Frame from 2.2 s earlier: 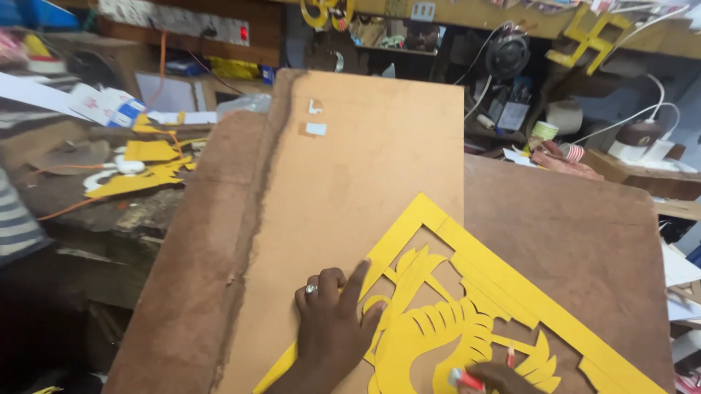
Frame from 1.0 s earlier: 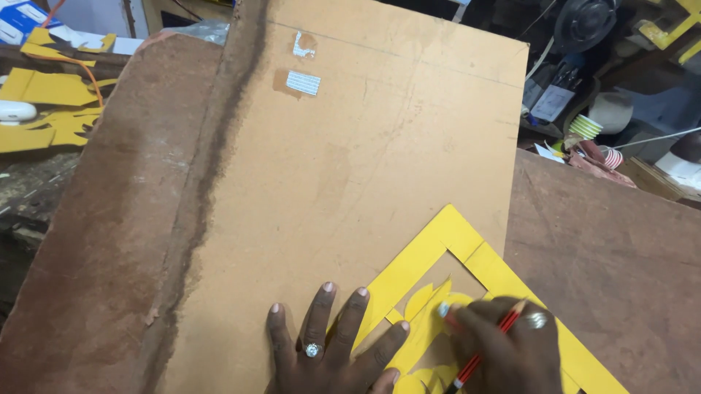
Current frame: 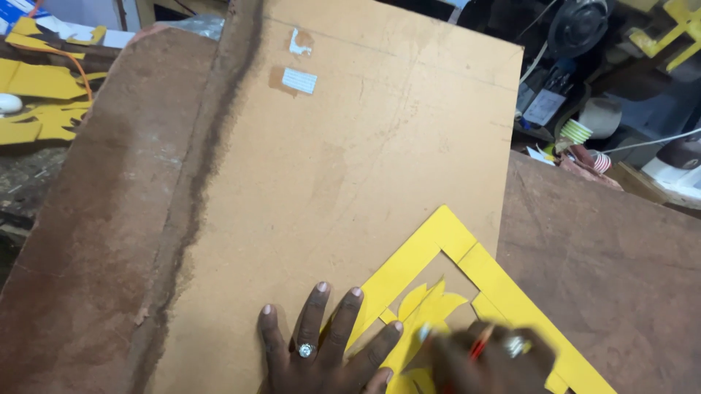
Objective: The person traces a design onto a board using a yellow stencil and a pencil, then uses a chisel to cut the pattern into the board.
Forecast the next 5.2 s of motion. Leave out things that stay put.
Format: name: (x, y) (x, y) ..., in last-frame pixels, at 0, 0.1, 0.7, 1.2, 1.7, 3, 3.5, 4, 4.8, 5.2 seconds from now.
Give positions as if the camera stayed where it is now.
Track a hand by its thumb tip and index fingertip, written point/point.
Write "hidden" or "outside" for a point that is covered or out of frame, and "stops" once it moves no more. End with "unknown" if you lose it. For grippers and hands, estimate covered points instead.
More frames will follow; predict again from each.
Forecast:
red pencil: (473, 356) (467, 367) (469, 346) (454, 350) (451, 329) (477, 356) (463, 363) (455, 344) (442, 359) (444, 359)
white eraser in red sleeve: (428, 334) (415, 354) (433, 316) (411, 331) (420, 298) (419, 368) (391, 345) (351, 311) (373, 270) (373, 271)
left hand: (388, 376)/(390, 324) (388, 373)/(390, 323) (385, 372)/(388, 324) (384, 367)/(383, 318) (380, 368)/(381, 318) (380, 380)/(387, 351) unknown
right hand: (446, 352)/(447, 331) (444, 358)/(441, 341) (448, 340)/(447, 322) (429, 343)/(422, 328) (434, 325)/(424, 312) (441, 358)/(431, 350) (449, 343)/(451, 354) (438, 341)/(447, 330) (457, 363)/(446, 354) (459, 362)/(447, 354)

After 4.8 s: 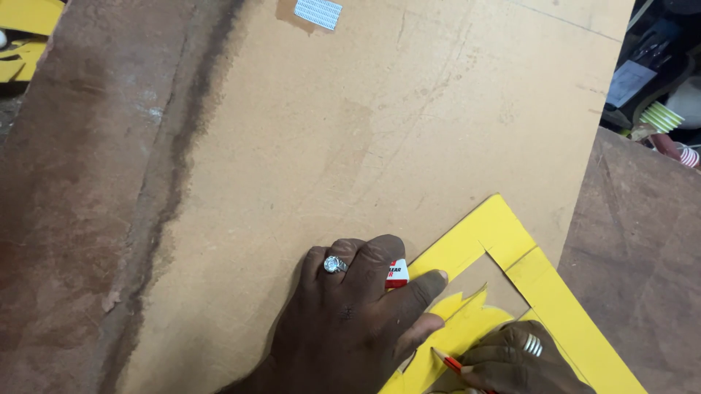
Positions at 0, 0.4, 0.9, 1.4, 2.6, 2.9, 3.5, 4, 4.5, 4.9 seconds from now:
red pencil: (466, 373) (468, 372) (468, 367) (477, 365) (495, 347) (496, 347) (487, 353) (482, 356) (464, 363) (491, 355)
right hand: (484, 382)/(472, 368) (486, 378)/(473, 366) (493, 353)/(479, 348) (483, 363)/(478, 351) (484, 338)/(498, 331) (485, 336)/(496, 329) (480, 340)/(492, 332) (474, 350)/(488, 343) (497, 341)/(489, 336) (500, 356)/(497, 343)

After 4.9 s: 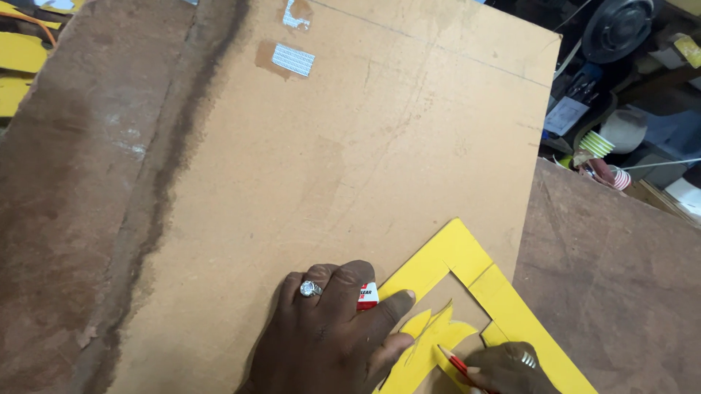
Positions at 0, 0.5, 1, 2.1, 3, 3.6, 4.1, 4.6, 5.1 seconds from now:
red pencil: (466, 372) (485, 362) (486, 361) (485, 362) (475, 367) (478, 366) (468, 373) (456, 375) (450, 378)
right hand: (474, 372)/(470, 359) (481, 365)/(487, 351) (482, 357)/(489, 348) (476, 363)/(485, 352) (472, 371)/(476, 357) (476, 364)/(483, 353) (468, 373)/(475, 358) (461, 380)/(466, 369) (466, 382)/(468, 365)

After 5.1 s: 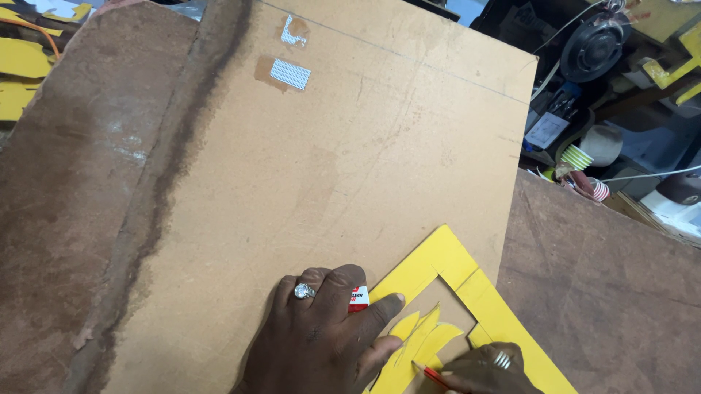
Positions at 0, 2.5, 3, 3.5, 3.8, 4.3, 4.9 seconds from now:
red pencil: (440, 380) hidden hidden (455, 367) (461, 362) (472, 356) (468, 358)

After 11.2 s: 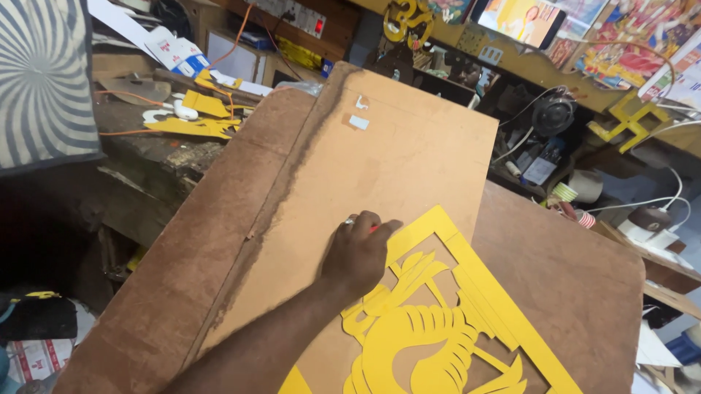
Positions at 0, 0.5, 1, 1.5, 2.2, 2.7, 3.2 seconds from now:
red pencil: hidden hidden hidden (425, 298) (416, 299) (428, 283) (422, 296)
white eraser in red sleeve: (375, 229) (410, 387) (409, 334) (408, 280) (404, 287) (414, 261) (408, 283)
left hand: (382, 245)/(395, 227) (419, 375)/(426, 328) (400, 354)/(402, 318) (384, 318)/(382, 277) stops

